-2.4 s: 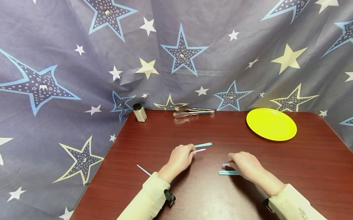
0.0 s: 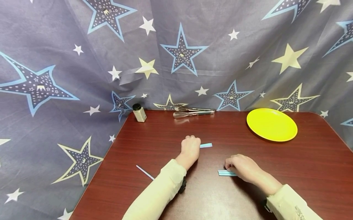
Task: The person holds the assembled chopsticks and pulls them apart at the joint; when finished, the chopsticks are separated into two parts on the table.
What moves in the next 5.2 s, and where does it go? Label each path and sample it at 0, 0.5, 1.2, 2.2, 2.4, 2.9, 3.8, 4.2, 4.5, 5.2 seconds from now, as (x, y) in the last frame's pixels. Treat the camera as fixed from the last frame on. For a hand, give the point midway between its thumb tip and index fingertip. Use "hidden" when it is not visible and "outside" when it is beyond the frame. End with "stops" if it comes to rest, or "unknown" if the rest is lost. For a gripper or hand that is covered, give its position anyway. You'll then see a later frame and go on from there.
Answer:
light blue chopstick tip half: (143, 170) (143, 170) (143, 170) (143, 170) (143, 170) (143, 170) (145, 172) (144, 172) (145, 174) (160, 168)
light blue chopstick handle half: (159, 184) (159, 184) (159, 184) (159, 184) (159, 184) (159, 184) (160, 183) (161, 181) (165, 181) (181, 171)
left hand: (192, 144) (191, 152) (173, 164) (149, 172) (144, 172) (144, 172) (146, 173) (146, 174) (147, 175) (159, 169)
right hand: (224, 169) (219, 168) (209, 173) (179, 184) (174, 186) (165, 187) (163, 187) (166, 184) (169, 181) (182, 170)

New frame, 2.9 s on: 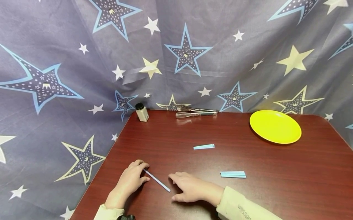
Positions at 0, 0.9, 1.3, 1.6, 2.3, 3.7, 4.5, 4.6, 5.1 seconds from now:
light blue chopstick tip half: (147, 172) (148, 171) (147, 172) (147, 174) (162, 168) (192, 172) (190, 164) (190, 162) (193, 156)
light blue chopstick handle half: (162, 184) (163, 183) (163, 181) (167, 181) (184, 171) (213, 172) (230, 166) (232, 165) (235, 169)
left hand: (146, 172) (148, 173) (148, 174) (149, 175) (161, 169) (197, 173) (191, 163) (189, 160) (188, 157)
right hand: (167, 187) (165, 187) (168, 184) (171, 181) (184, 170) (201, 173) (220, 167) (222, 165) (229, 169)

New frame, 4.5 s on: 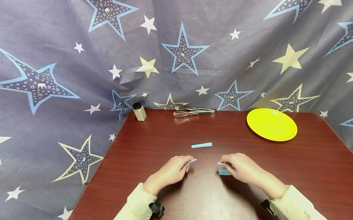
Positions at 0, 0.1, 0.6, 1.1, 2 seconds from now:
light blue chopstick tip half: (188, 163) (187, 161) (191, 154) (196, 150) (203, 148)
left hand: (189, 162) (187, 159) (186, 156) (189, 151) (195, 148)
right hand: (218, 165) (220, 163) (226, 167) (227, 162) (224, 166)

